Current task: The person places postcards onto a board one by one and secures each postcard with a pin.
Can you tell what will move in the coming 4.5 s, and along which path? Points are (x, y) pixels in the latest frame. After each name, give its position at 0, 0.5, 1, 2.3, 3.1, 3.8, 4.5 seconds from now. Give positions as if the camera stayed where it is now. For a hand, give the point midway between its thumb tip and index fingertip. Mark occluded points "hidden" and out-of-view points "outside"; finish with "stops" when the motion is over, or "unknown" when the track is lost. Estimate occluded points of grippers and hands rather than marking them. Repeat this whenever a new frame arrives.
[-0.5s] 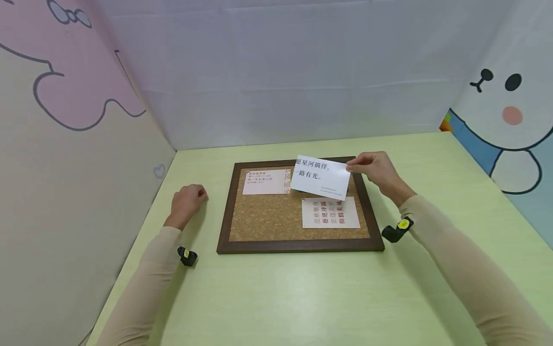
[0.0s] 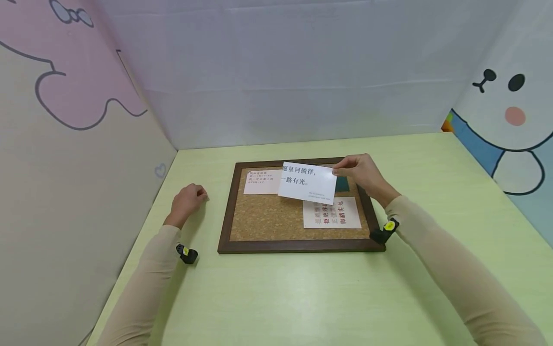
white postcard with black Chinese text: (308, 183) (296, 190) (282, 200) (268, 211) stops
right hand: (332, 170) (319, 176) (303, 185) (288, 198) (285, 202) (285, 211) (285, 211)

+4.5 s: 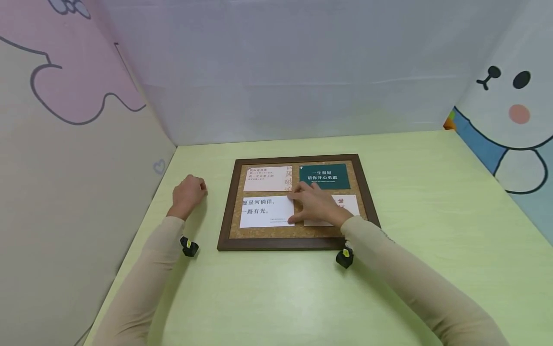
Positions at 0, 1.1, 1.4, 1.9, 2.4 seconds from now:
left hand: (203, 193) (235, 194) (240, 197) stops

